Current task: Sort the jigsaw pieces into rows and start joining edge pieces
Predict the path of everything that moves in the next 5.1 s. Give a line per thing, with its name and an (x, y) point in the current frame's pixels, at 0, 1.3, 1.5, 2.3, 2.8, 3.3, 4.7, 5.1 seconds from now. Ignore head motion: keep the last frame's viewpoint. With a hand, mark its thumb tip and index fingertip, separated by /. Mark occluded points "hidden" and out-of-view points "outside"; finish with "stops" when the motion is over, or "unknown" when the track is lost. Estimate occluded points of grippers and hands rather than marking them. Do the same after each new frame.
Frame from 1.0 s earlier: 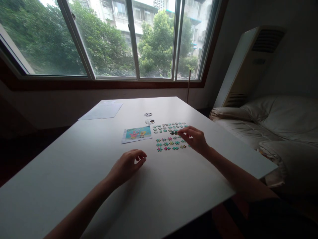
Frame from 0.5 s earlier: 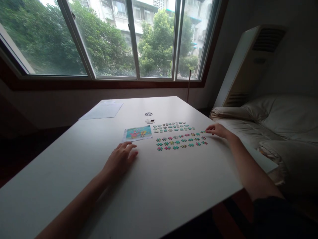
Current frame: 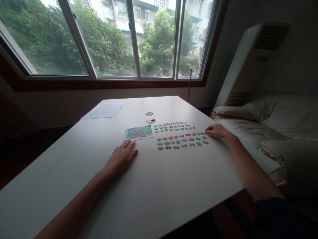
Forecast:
cartoon reference picture: (139, 133) (136, 142) stops
pale green corner piece: (157, 131) (157, 131) (157, 131) (157, 131) (157, 131) (157, 130) (150, 168) (153, 169)
left hand: (136, 150)/(134, 143) (134, 168)/(133, 155) (134, 169)/(133, 156) (129, 171)/(127, 156) (127, 167)/(123, 154) (125, 162)/(122, 150) (144, 178)/(150, 167) (143, 178)/(152, 170)
right hand: (206, 132)/(206, 133) (143, 169)/(145, 150) (143, 169)/(146, 150) (144, 169)/(145, 151) (147, 163)/(147, 150) (158, 129)/(159, 128) (155, 168)/(153, 166) (158, 170)/(155, 167)

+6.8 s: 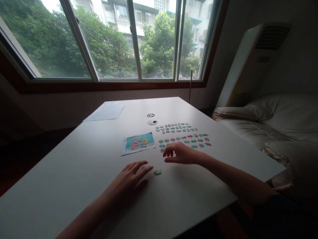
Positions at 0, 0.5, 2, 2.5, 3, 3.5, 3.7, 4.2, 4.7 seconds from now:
green corner piece: (179, 124) (180, 123) (144, 177) (143, 177) (143, 177) (143, 176) (141, 177) stops
left hand: (144, 179)/(152, 169) (134, 169)/(138, 165) (132, 170)/(135, 171) (130, 171)/(134, 170) (133, 181)/(141, 177) (131, 183)/(143, 178) (130, 183)/(141, 179) stops
right hand: (166, 162)/(165, 159) (180, 123)/(179, 123) (145, 180)/(143, 175) (159, 171)/(156, 167) (159, 173)/(158, 170) (160, 173)/(158, 171) (163, 171)/(161, 170) (165, 169)/(163, 168) (167, 164)/(161, 164)

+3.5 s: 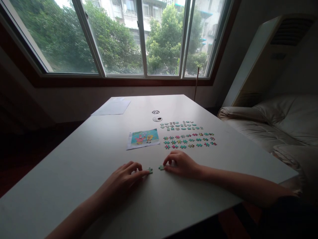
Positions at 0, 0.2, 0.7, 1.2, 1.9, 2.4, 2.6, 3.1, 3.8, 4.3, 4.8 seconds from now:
pale green corner piece: (161, 168) (164, 167) (167, 165) (169, 165) (169, 165) (169, 165) (165, 169) (160, 172) (139, 170) (137, 170) (135, 170)
green corner piece: (150, 171) (148, 171) (147, 170) (146, 169) (146, 170) (147, 168) (151, 163) (153, 161) (169, 165) stops
left hand: (139, 176)/(150, 173) (137, 177)/(149, 174) (135, 177)/(147, 174) (136, 177)/(147, 173) (136, 176)/(147, 172) (137, 178)/(147, 173) (142, 177)/(151, 166) (144, 182)/(154, 172) (125, 179)/(139, 170) (129, 180)/(140, 175) (127, 180)/(137, 173)
right hand: (167, 169)/(165, 167) (170, 167)/(167, 166) (171, 166)/(170, 164) (174, 161)/(168, 161) (170, 169)/(173, 165) (173, 168)/(169, 165) (167, 173)/(166, 167) (163, 161)/(158, 159) (173, 166)/(170, 169) (172, 168)/(172, 164) (171, 167)/(171, 163)

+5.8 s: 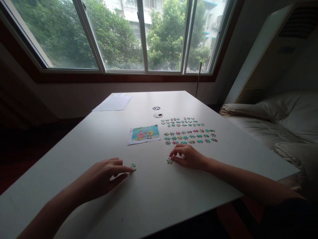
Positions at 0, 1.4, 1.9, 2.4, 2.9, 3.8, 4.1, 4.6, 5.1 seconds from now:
left hand: (125, 173)/(134, 172) (132, 169)/(130, 168) (131, 170)/(131, 170) (131, 169)/(131, 169) (130, 169)/(131, 169) (131, 170)/(133, 168) stops

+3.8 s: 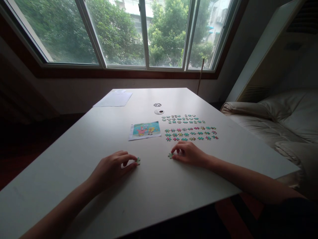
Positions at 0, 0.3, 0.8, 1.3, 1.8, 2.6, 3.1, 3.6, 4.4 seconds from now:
teal corner piece: (179, 116) (179, 116) (179, 116) (179, 116) (179, 116) (179, 116) (179, 116) (180, 114) (137, 141)
left hand: (134, 164)/(136, 162) (134, 165)/(135, 162) (135, 165)/(136, 162) (135, 166)/(135, 163) (134, 166)/(135, 163) (133, 165)/(136, 162) (129, 159)/(131, 157) (128, 156)/(129, 155) (126, 148)/(126, 148)
right hand: (175, 157)/(173, 155) (175, 158)/(173, 155) (175, 158)/(173, 155) (175, 159)/(173, 154) (175, 159)/(173, 155) (176, 155)/(174, 151) (183, 114)/(182, 114) (180, 116)/(180, 115) (139, 143)/(139, 141)

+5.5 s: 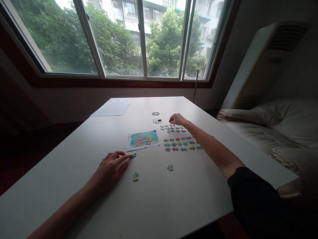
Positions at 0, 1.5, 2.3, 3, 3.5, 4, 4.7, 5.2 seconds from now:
teal corner piece: (134, 155) (145, 155) (147, 155) (153, 157) (157, 154) stops
teal corner piece: (166, 125) (158, 147) (140, 154) (134, 155) (136, 155) (134, 157) stops
left hand: (127, 163)/(132, 156) (139, 163)/(143, 156) (138, 154)/(137, 156) (131, 156)/(131, 156) (133, 156)/(133, 155) (131, 156)/(133, 153) stops
right hand: (171, 123)/(170, 123) (160, 147)/(159, 145) (149, 156)/(147, 154) (159, 155)/(153, 156) (158, 154)/(156, 153) (157, 153)/(157, 151) (159, 154)/(157, 152) (160, 151)/(159, 150)

